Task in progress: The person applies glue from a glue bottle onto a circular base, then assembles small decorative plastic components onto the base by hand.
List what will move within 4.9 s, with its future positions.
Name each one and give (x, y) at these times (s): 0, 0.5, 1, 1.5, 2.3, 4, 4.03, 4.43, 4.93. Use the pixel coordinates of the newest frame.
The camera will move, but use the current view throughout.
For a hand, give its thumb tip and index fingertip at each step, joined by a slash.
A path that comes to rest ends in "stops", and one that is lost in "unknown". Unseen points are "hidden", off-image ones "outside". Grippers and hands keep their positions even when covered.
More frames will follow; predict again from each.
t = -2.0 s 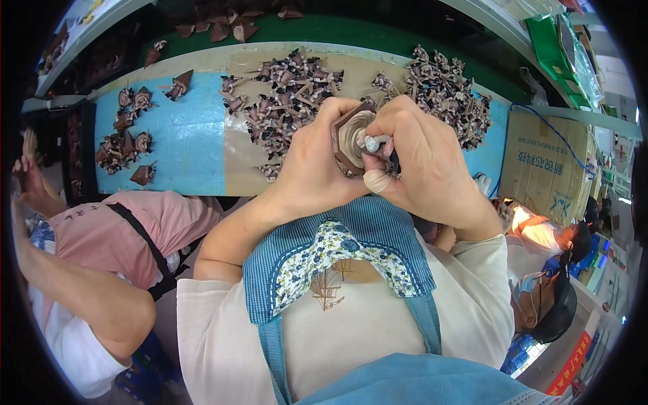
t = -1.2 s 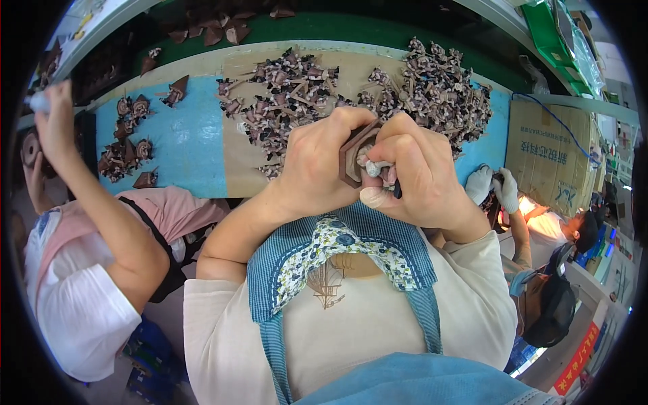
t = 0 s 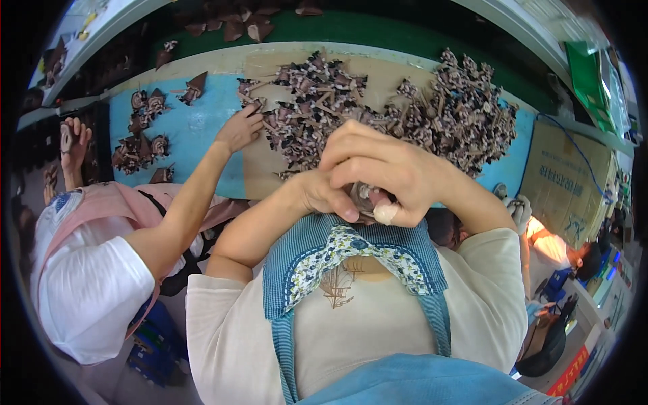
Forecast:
brown hexagonal cone base: (356, 199) (355, 145) (295, 100) (201, 107) stops
small plastic figurine: (375, 196) (364, 114) (319, 98) hidden hidden hidden hidden hidden hidden
brown hexagonal cone base: hidden hidden hidden (257, 30) (324, 92) (316, 111) (315, 111) (290, 101) (336, 124)
white glue bottle: hidden hidden hidden hidden (437, 23) outside outside hidden hidden
left hand: (354, 217)/(384, 193) (346, 160)/(380, 141) (299, 112)/(293, 98) (266, 34)/(259, 37) (327, 103)/(328, 70) (341, 143)/(314, 87) (335, 138)/(308, 80) (318, 130)/(276, 73) (366, 132)/(315, 109)
right hand: (378, 194)/(343, 180) (362, 123)/(333, 97) (346, 88)/(356, 61) (396, 44)/(400, 37) (436, 32)/(425, 7) outside outside outside (351, 144)/(344, 120)

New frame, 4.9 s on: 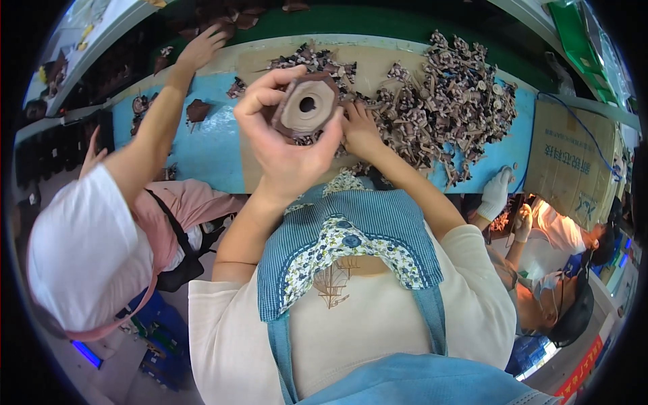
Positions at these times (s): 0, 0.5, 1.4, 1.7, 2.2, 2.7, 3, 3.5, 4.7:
brown hexagonal cone base: (307, 105) (300, 109) (341, 114) (344, 116) (344, 119) (350, 113) (353, 130) (352, 116) (354, 122)
small plastic figurine: hidden (372, 95) (396, 117) (372, 136) (359, 141) (368, 139) (377, 150) (371, 115) (369, 114)
left hand: (340, 111)/(282, 92) (344, 109)/(266, 108) (377, 141)/(338, 82) (370, 135)/(338, 86) (364, 134)/(336, 96) (373, 125)/(335, 91) (383, 136)/(349, 98) (372, 140)/(350, 89) (382, 141)/(355, 94)
right hand: (345, 135)/(336, 111) (361, 95)/(366, 77) (373, 132)/(392, 93) (360, 136)/(367, 110) (353, 151)/(356, 120) (356, 143)/(371, 116) (368, 150)/(375, 128) (372, 141)/(374, 95) (371, 105)/(374, 105)

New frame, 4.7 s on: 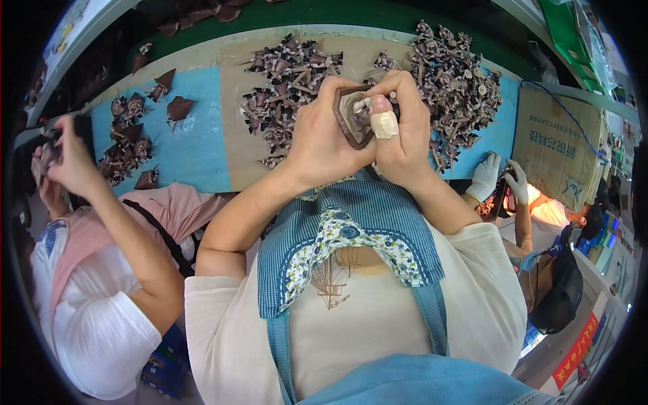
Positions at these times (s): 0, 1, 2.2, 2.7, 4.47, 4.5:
brown hexagonal cone base: (353, 115) (358, 125) (283, 106) hidden hidden hidden
small plastic figurine: (373, 108) (371, 126) (282, 87) hidden hidden hidden
left hand: (382, 135)/(355, 87) (368, 140)/(363, 91) (303, 119)/(299, 111) (276, 24)/(267, 23) (372, 144)/(337, 74) (374, 147)/(340, 77)
right hand: (375, 99)/(376, 98) (371, 122)/(358, 87) (372, 97)/(360, 63) (355, 72)/(350, 56) (435, 88)/(428, 59) (436, 102)/(431, 70)

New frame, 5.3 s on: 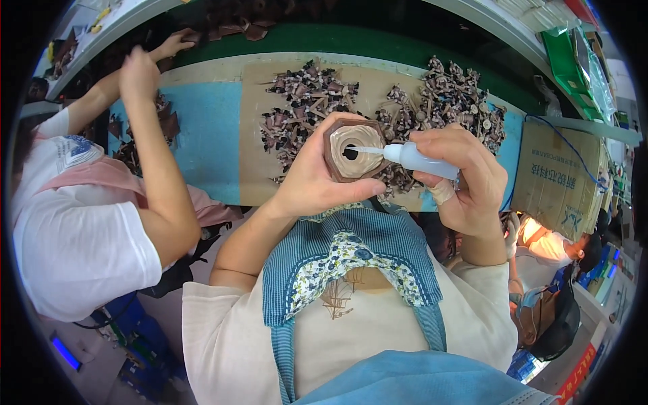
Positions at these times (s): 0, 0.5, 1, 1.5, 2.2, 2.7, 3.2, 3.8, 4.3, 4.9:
brown hexagonal cone base: (354, 150) (333, 126) (290, 95) (280, 103) (293, 107) (323, 140) (330, 139) (324, 140) (346, 173) (360, 179)
small plastic figurine: hidden hidden hidden hidden (349, 98) (384, 132) (383, 153) (407, 139) (382, 174) (385, 187)
white glue bottle: (420, 159) (416, 125) hidden hidden hidden hidden hidden hidden hidden hidden
left hand: (383, 192)/(368, 124) (364, 171)/(346, 115) (314, 131)/(285, 73) (317, 113)/(261, 92) (310, 133)/(292, 93) (365, 163)/(331, 115) (369, 152)/(350, 131) (360, 180)/(328, 108) (379, 200)/(371, 134) (382, 215)/(387, 150)
right hand: (419, 171)/(424, 147) (403, 139)/(414, 115) outside (347, 84)/(346, 66) (351, 107)/(346, 86) (391, 130)/(379, 120) (363, 170)/(389, 144) (392, 156)/(401, 119) (387, 182)/(384, 161) (383, 192)/(381, 174)

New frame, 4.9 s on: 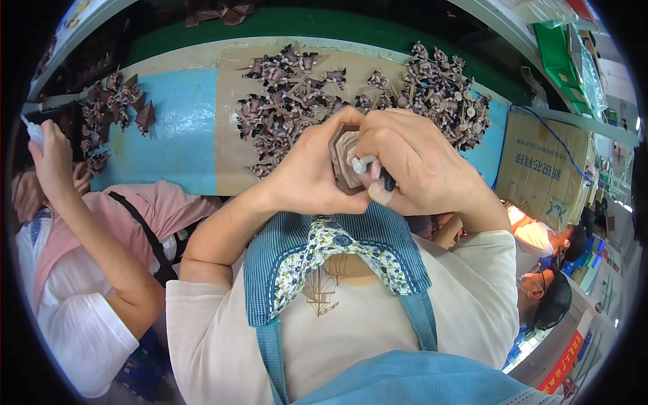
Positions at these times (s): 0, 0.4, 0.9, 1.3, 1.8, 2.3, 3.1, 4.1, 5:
brown hexagonal cone base: (346, 159) (324, 139) (157, 63) stops
small plastic figurine: (371, 169) (336, 139) (159, 62) stops
brown hexagonal cone base: hidden hidden hidden hidden (287, 47) (339, 120) (331, 143) (315, 122) (286, 73)
white glue bottle: hidden hidden hidden outside outside (394, 83) (410, 160) (422, 83) hidden
left hand: (368, 199)/(371, 132) (320, 168)/(345, 149) (237, 53)/(227, 52) (250, 17)/(244, 1) (293, 61)/(283, 37) (375, 164)/(343, 100) (360, 183)/(337, 110) (340, 151)/(316, 96) (318, 82)/(267, 61)
right hand: (369, 174)/(368, 154) (362, 131)/(326, 125) (365, 73)/(352, 53) (395, 1)/outside outside (404, 82)/(389, 59) (407, 174)/(415, 147) (412, 93)/(431, 69) (330, 77)/(347, 70)

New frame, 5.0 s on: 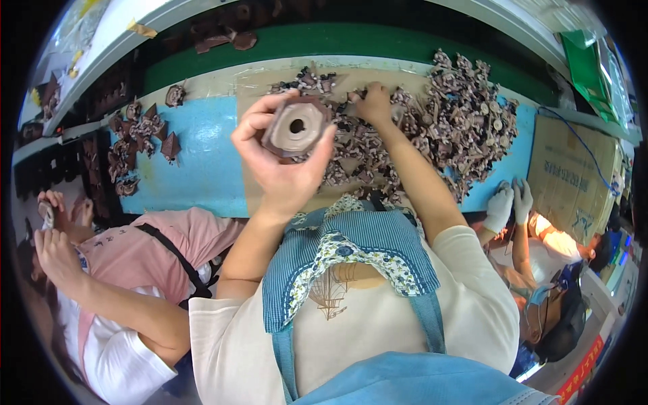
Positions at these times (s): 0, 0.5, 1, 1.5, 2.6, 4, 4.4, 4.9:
brown hexagonal cone base: (298, 127) (303, 143) (313, 185) (320, 208) (320, 192) (318, 171) (180, 113) (180, 113)
small plastic figurine: (356, 99) (387, 89) (391, 156) (379, 163) (403, 156) (338, 151) (178, 127) (178, 127)
left hand: (332, 129)/(276, 119) (355, 136)/(276, 140) (367, 214)/(323, 143) (376, 204)/(341, 169) (366, 225)/(325, 147) (333, 192)/(347, 150) (253, 89)/(238, 87) (249, 46)/(252, 44)
right hand: (353, 94)/(369, 85) (376, 86)/(380, 81) (375, 185)/(384, 154) (383, 188)/(377, 166) (391, 185)/(398, 155) (361, 161)/(323, 159) (371, 113)/(357, 95) outside

